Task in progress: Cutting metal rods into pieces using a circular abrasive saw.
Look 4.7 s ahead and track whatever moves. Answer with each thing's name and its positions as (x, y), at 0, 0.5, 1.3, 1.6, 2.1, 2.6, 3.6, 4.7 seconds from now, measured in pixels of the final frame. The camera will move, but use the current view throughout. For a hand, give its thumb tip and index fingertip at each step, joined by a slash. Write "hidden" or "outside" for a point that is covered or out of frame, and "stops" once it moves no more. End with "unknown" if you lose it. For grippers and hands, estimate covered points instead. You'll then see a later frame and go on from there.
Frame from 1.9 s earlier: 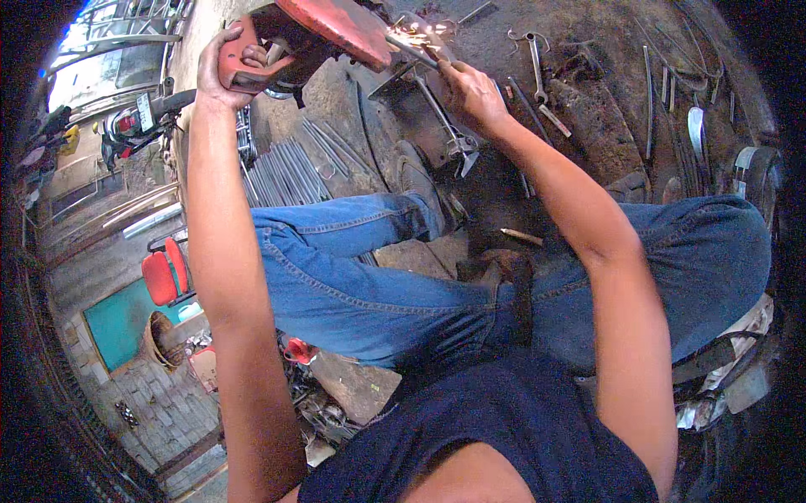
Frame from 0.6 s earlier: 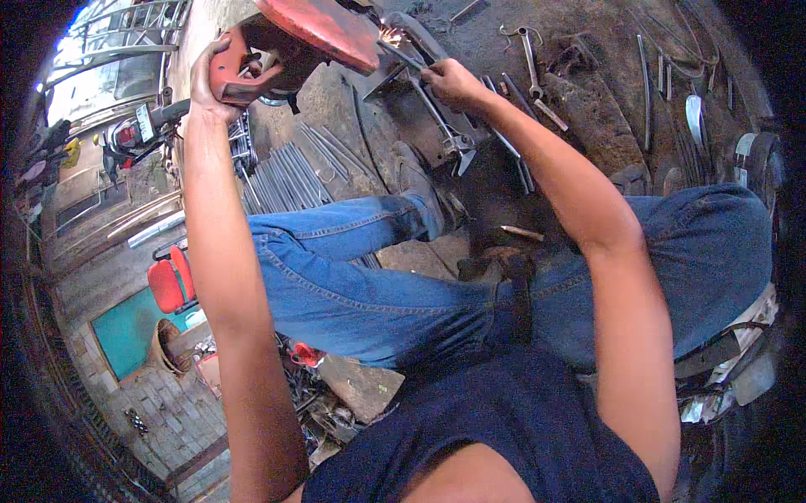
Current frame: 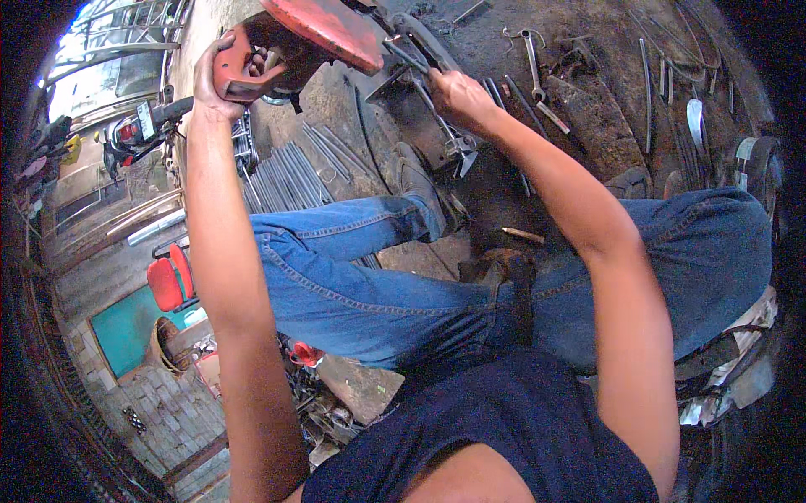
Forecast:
red abrasive chop saw: (306, 44) (306, 46) (307, 46) (307, 43) (307, 44) (289, 44) stops
short steel rod: (443, 80) (443, 78) (443, 78) (456, 77) (473, 8) outside outside outside
left hand: (230, 37)/(248, 39) (231, 40)/(250, 37) (233, 38)/(248, 38) (236, 37)/(253, 38) (231, 33)/(235, 46) outside unknown
right hand: (439, 89)/(435, 78) (444, 88)/(433, 67) (446, 86)/(431, 68) (451, 80)/(448, 70) (468, 13)/(458, 5) outside (399, 11)/outside (425, 7)/outside

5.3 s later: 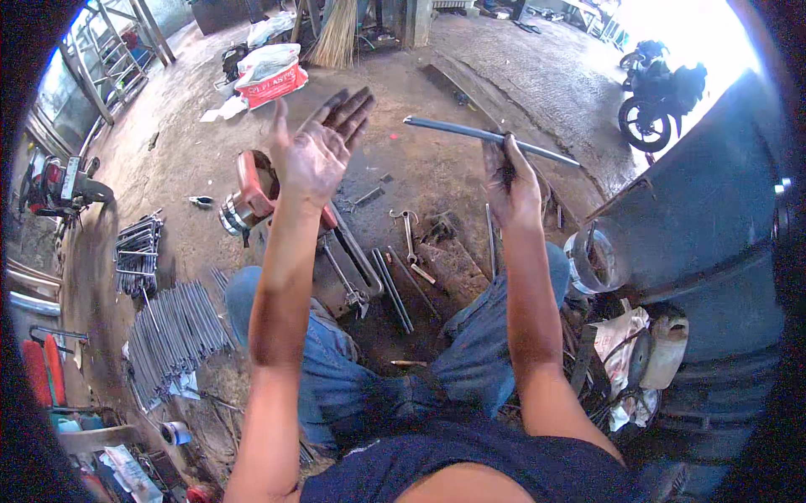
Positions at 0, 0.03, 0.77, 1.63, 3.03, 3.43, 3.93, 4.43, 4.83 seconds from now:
short steel rod: (494, 137) (494, 137) (490, 143) (382, 155) (279, 430) hidden hidden hidden hidden
left hand: (273, 100)/(347, 91) (275, 99)/(349, 91) (280, 99)/(350, 96) (369, 188)/(349, 168) (280, 433)/(275, 430) (251, 407)/(247, 409) (170, 260)/(164, 256) (260, 255)/(256, 258) (256, 258)/(251, 261)
right hand: (513, 141)/(505, 136) (512, 141)/(505, 137) (505, 142)/(500, 142) (399, 169)/(402, 148) (423, 234)/(416, 234) (400, 217)/(394, 218) (439, 227)/(429, 229) (405, 303)/(409, 299) (416, 294)/(422, 287)

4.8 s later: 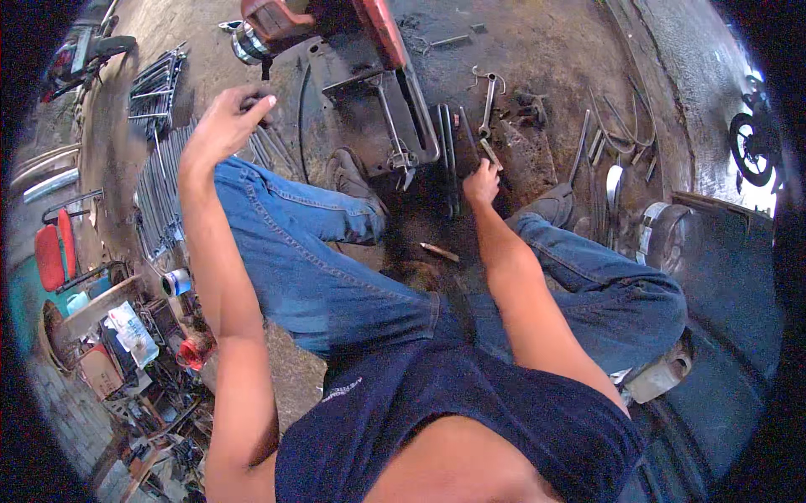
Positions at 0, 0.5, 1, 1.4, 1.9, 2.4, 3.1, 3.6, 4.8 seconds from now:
red abrasive chop saw: (330, 28) (330, 28) (344, 4) (342, 1) (345, 2) (350, 0) (344, 2) (344, 0) (352, 3)
short steel rod: (477, 161) (474, 129) (447, 98) (428, 101) (426, 99) (426, 105) (425, 98) stops
left hand: (272, 99)/(267, 101) outside outside outside outside outside outside outside outside
right hand: (475, 174)/(484, 168) (469, 127)/(473, 131) (445, 94)/(443, 105) (426, 97)/(422, 106) (422, 90)/(416, 105) (424, 95)/(417, 111) (421, 89)/(419, 104) (424, 89)/(422, 98) (424, 100)/(423, 101)

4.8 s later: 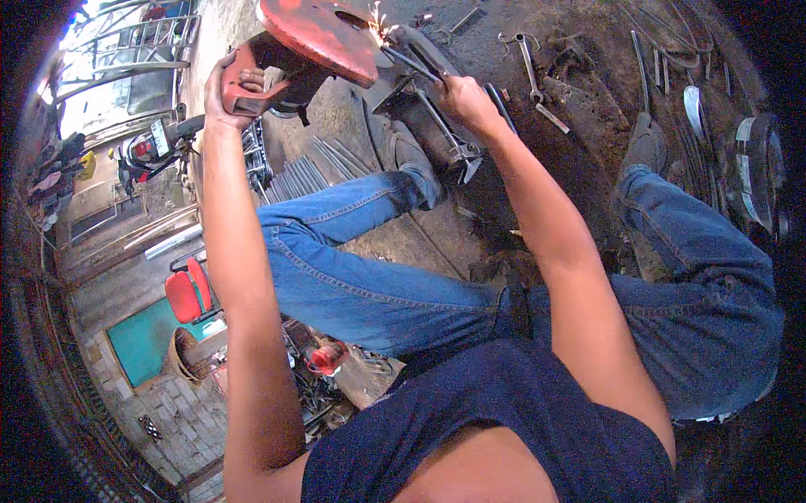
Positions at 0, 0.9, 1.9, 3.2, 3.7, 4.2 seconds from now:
left hand: (232, 56)/(247, 62) (226, 50)/(233, 63) (216, 43)/(222, 55) (221, 52)/(237, 53) stops
right hand: (445, 91)/(448, 91) (442, 94)/(447, 97) (436, 94)/(444, 99) (433, 95)/(444, 104) (435, 103)/(440, 106) (437, 105)/(443, 106)

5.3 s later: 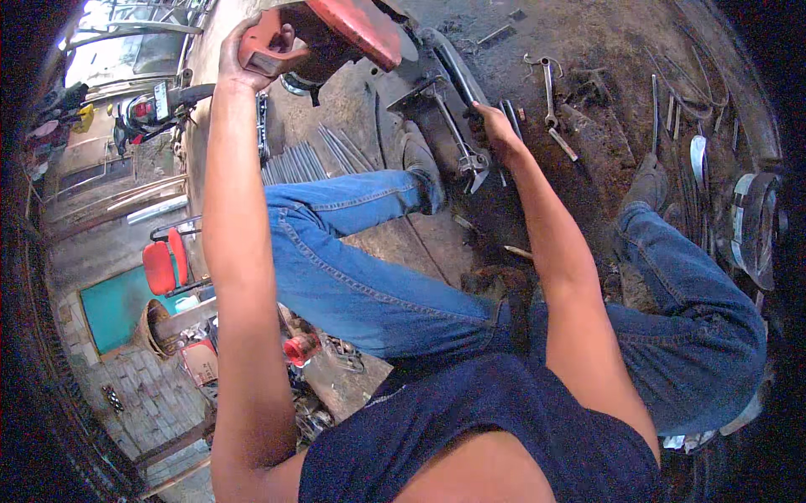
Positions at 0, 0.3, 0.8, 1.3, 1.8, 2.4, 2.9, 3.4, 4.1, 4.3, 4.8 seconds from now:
short steel rod: (479, 111) (479, 109) (483, 95) (473, 86) (478, 86) (475, 87) (474, 88) (474, 91) (475, 96) (485, 96) (482, 92)
right hand: (473, 102)/(467, 114) (471, 98)/(470, 118) (475, 89)/(484, 101) (472, 89)/(479, 95) (477, 98)/(480, 95) (475, 96)/(479, 95) (473, 99)/(477, 95) (472, 99)/(475, 99) (465, 94)/(471, 94) (475, 90)/(479, 94) (471, 87)/(478, 98)

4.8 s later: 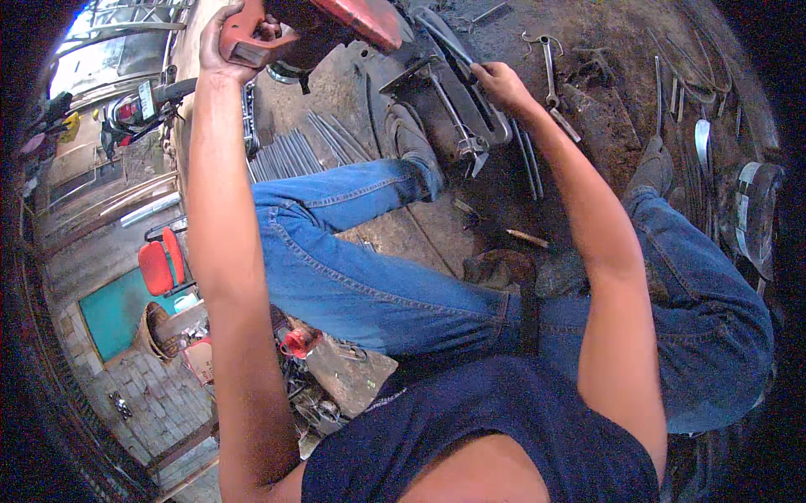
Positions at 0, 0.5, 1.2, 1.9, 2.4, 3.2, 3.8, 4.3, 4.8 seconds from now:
right hand: (469, 66)/(476, 78) (470, 66)/(480, 73) (481, 79)/(475, 70) (476, 84)/(478, 81) (475, 86)/(476, 81) (472, 90)/(471, 80) (469, 87)/(470, 83) (470, 89)/(472, 87) (465, 78)/(470, 76)

